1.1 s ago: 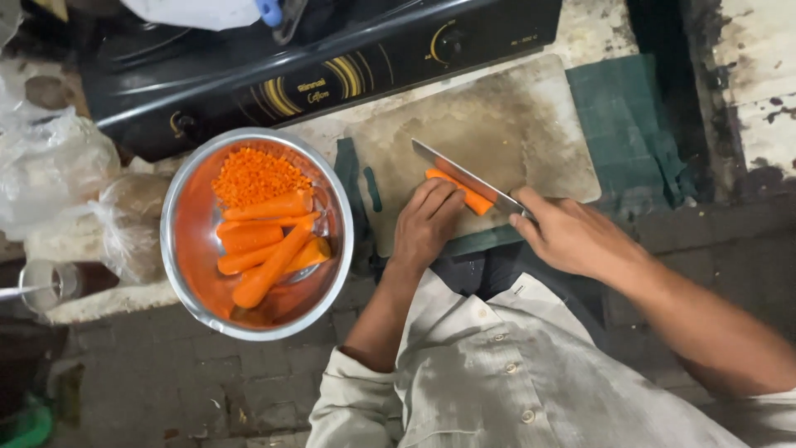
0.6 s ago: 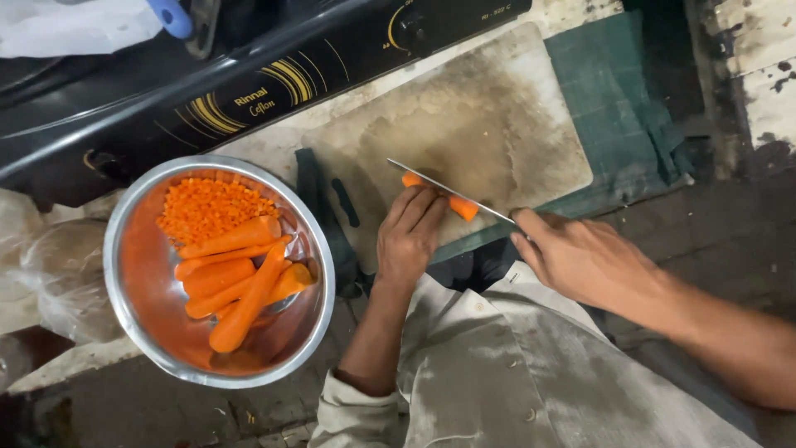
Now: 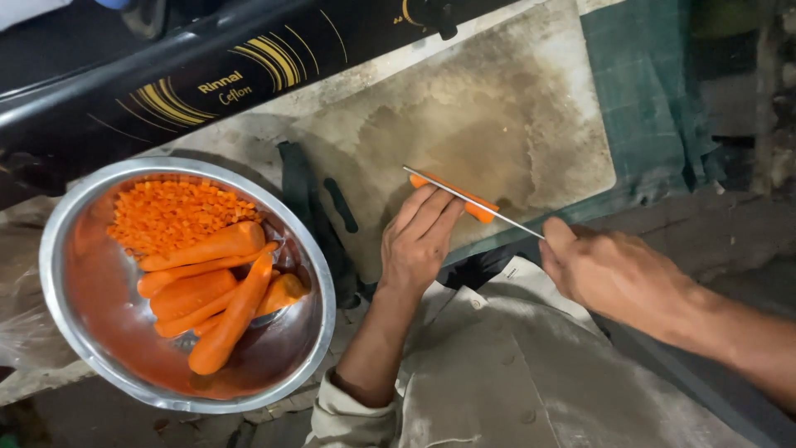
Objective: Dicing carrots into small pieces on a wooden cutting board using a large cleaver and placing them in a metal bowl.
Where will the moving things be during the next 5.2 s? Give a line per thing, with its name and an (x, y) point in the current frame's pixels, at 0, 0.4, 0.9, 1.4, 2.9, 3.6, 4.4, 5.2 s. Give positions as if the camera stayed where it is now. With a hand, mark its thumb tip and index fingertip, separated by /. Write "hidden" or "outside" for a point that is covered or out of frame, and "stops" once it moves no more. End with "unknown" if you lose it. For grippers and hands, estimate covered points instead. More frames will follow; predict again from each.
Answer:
steel cleaver: (470, 202) (475, 205) (452, 193) (421, 172) (465, 193) (405, 169) (474, 219) (463, 197)
short carrot section: (454, 199) (450, 191) (456, 193) (454, 199) (450, 199) (440, 207) (454, 214) (448, 202)
left hand: (449, 198)/(464, 202) (441, 203)/(457, 198) (446, 207)/(464, 202) (455, 219)/(470, 208) (436, 206)/(460, 204) (453, 224)/(458, 218) (454, 231)/(459, 221) (437, 221)/(453, 213)
right hand: (552, 259)/(572, 255) (555, 241)/(573, 240) (534, 235)/(548, 228) (491, 211)/(497, 200) (543, 246)/(554, 236) (477, 210)/(486, 200) (551, 270)/(560, 262) (543, 249)/(553, 238)

